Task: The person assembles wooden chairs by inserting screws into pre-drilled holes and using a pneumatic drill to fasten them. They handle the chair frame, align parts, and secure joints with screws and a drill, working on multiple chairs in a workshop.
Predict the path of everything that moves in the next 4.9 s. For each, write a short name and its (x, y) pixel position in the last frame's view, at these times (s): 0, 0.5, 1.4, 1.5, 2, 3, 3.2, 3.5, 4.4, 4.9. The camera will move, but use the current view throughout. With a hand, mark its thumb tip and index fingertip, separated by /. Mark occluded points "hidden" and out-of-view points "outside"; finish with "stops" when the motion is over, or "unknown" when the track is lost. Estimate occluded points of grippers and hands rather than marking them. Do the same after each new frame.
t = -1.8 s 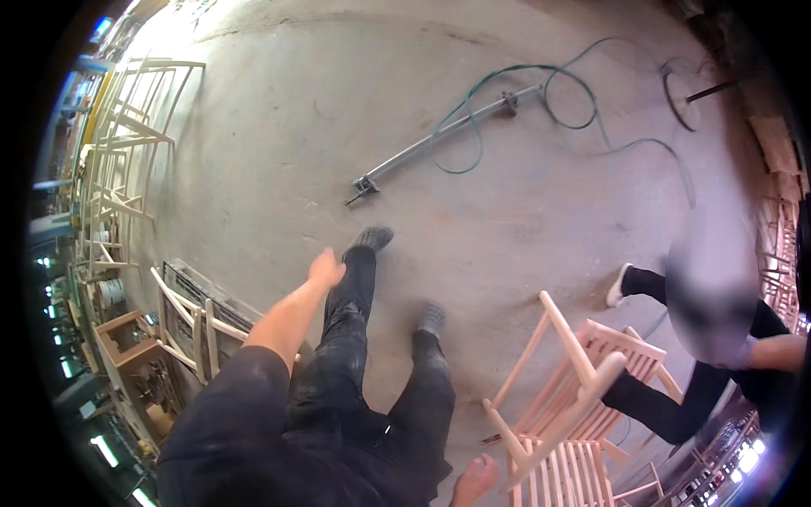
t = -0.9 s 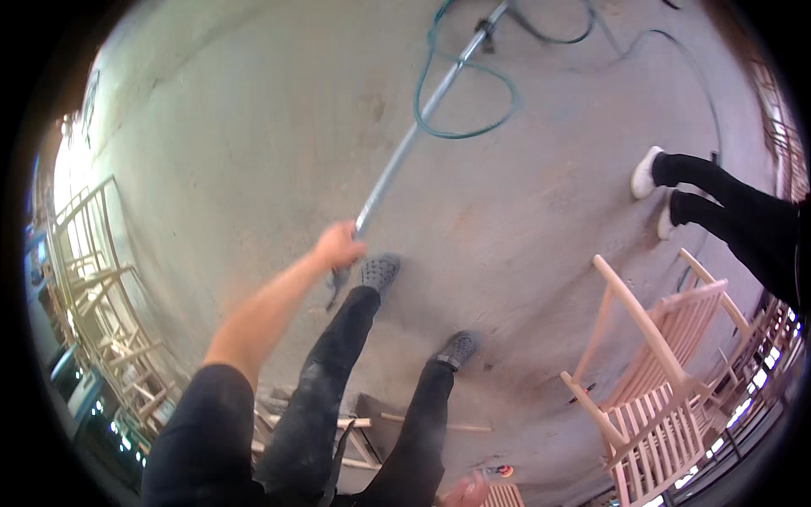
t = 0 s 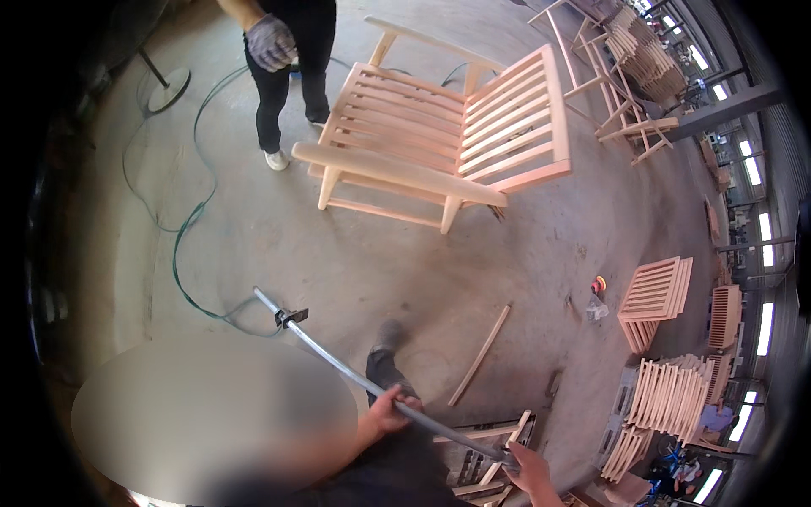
long metal pipe clamp: (374, 388) (480, 340) (494, 121) (492, 109) (490, 126) (492, 146) (478, 150) (483, 147) (489, 135) (495, 127)
left hand: (397, 384)/(398, 398) (497, 403)/(501, 418) (497, 149)/(487, 154) (496, 128)/(485, 133) (499, 105)/(493, 112) (491, 207)/(481, 212) (486, 209)/(476, 211) (487, 208)/(476, 212) (485, 210)/(472, 202) (494, 152)/(487, 161)
right hand: (506, 470)/(511, 446) (520, 486)/(528, 474) (459, 306)/(464, 305) (461, 279)/(468, 278) (477, 230)/(482, 232) (509, 290)/(490, 274) (482, 286)/(454, 267) (497, 297)/(478, 278) (470, 272)/(467, 273) (485, 282)/(472, 283)

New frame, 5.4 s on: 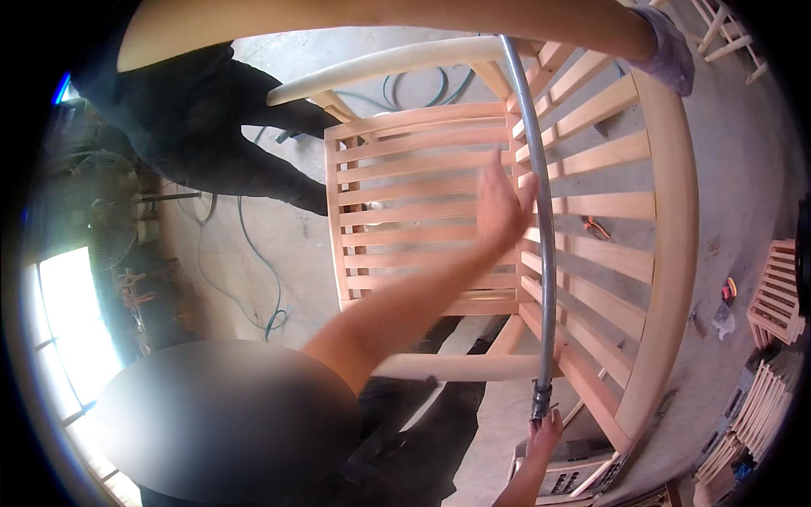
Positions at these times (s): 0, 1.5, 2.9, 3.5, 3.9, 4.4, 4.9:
long metal pipe clamp: (544, 209) (543, 223) (519, 270) (514, 255) (518, 264) (504, 251) (509, 261)
slatted wooden armchair: (513, 209) (524, 200) (512, 282) (516, 282) (513, 278) (515, 284) (518, 290)
left hand: (536, 179)/(499, 147) (568, 59)/(540, 55) (558, 333)/(564, 324) (559, 330)/(562, 334) (553, 332)/(559, 331) (559, 335)/(563, 331) (550, 329)/(556, 324)
right hand: (549, 413)/(552, 405) (531, 429)/(518, 429) (563, 412)/(564, 410) (514, 410)/(502, 402) (528, 441)/(515, 443) (515, 397)/(512, 391) (501, 412)/(492, 415)

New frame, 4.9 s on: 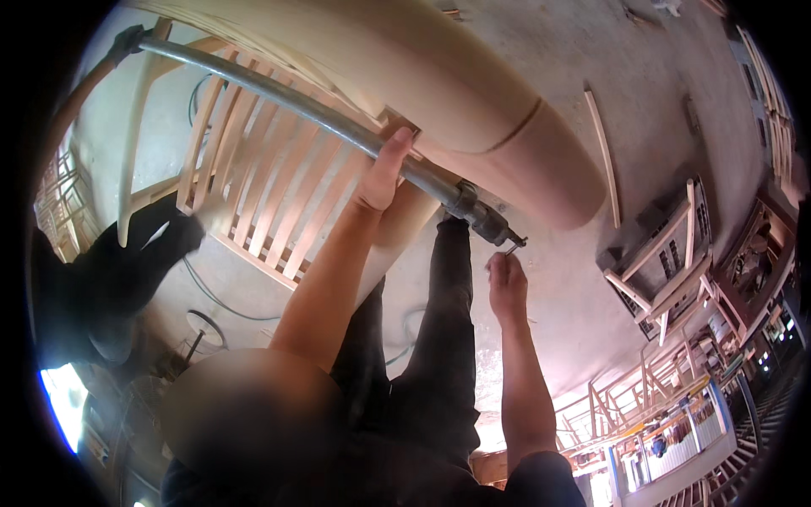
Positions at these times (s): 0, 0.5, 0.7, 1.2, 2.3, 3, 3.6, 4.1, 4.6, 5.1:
long metal pipe clamp: (340, 125) (338, 126) (335, 127) (335, 121) (192, 59) (220, 72) (281, 106) (281, 106) (281, 106) (291, 108)
slatted wooden armchair: (342, 139) (341, 142) (338, 144) (331, 138) (214, 149) (213, 129) (301, 140) (325, 130) (296, 105) (291, 134)
left hand: (408, 134)/(428, 122) (396, 133)/(418, 110) (401, 133)/(422, 110) (338, 167)/(355, 170) (621, 159)/(509, 112) (615, 163)/(495, 116) (364, 230)/(328, 194) (416, 224)/(400, 205) (408, 213)/(393, 199) (482, 214)/(398, 204)
right hand: (497, 256)/(495, 266) (564, 231)/(552, 226) (552, 198)/(537, 199) (519, 236)/(535, 210) (507, 233)/(515, 224) (514, 228)/(507, 265) (634, 246)/(576, 177) (175, 196)/outside (346, 112)/(285, 18) (541, 137)/(482, 98)

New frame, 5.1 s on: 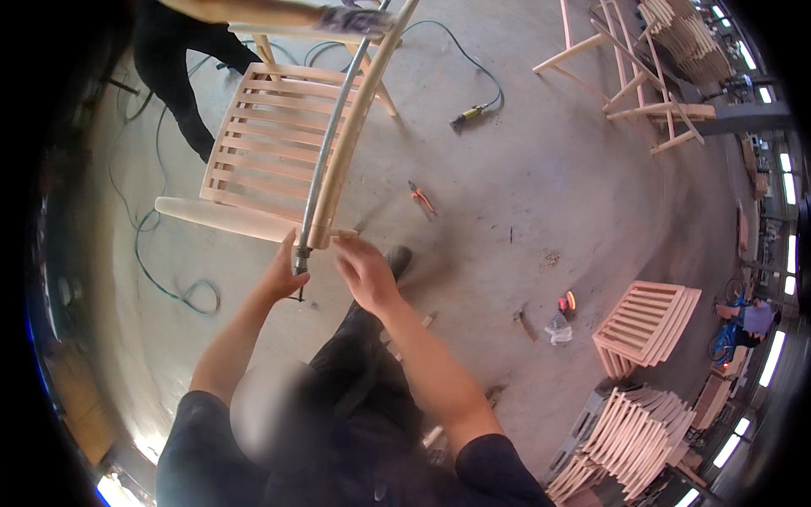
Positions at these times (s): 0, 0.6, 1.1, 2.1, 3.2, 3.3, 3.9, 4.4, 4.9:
long metal pipe clamp: (326, 150) (286, 133) (265, 125) stops
slatted wooden armchair: (310, 152) (310, 152) (295, 168) (299, 160) (305, 112) (301, 111) (310, 107) stops
left hand: (307, 272)/(293, 229) (323, 247)/(314, 244) (285, 279)/(273, 286) (286, 282)/(278, 287) (309, 213)/(300, 225) (311, 212)/(301, 224) (320, 212)/(299, 217) stops
right hand: (344, 258)/(346, 234) (516, 318)/(519, 321) (522, 211)/(524, 214) (495, 136)/(494, 136) (320, 213)/(317, 213) stops

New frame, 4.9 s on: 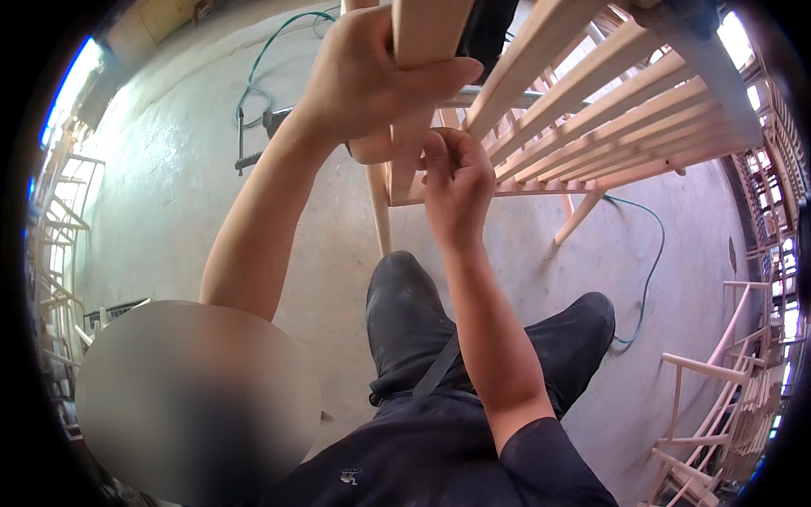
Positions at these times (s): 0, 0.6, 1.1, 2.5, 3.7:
slatted wooden armchair: (558, 108) (567, 118) (567, 118) (536, 113) (443, 144)
left hand: (459, 81)/(435, 62) (455, 75)/(436, 53) (456, 73)/(436, 53) (475, 65)/(446, 53) (195, 129)/(197, 121)
right hand: (432, 140)/(431, 142) (434, 144)/(435, 138) (432, 145)/(432, 137) (439, 138)/(434, 137) (602, 311)/(600, 305)

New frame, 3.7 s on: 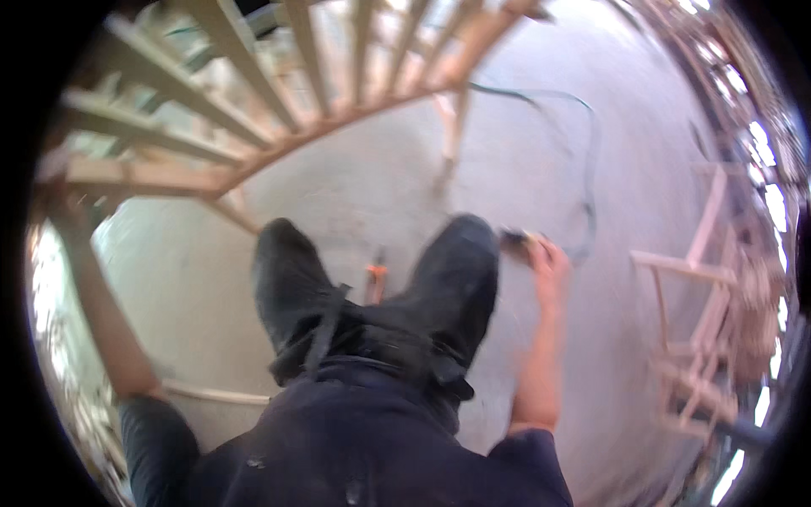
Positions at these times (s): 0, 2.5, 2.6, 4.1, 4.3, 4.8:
slatted wooden armchair: (279, 95) hidden (309, 35) (171, 114) (171, 115) (154, 113)
yellow pneumatic angle drill: (526, 246) outside (473, 498) (198, 224) (204, 216) (206, 221)
right hand: (535, 250)/(534, 243) outside (387, 459)/(413, 463) (183, 255)/(190, 237) (191, 249)/(201, 226) (188, 258)/(199, 231)

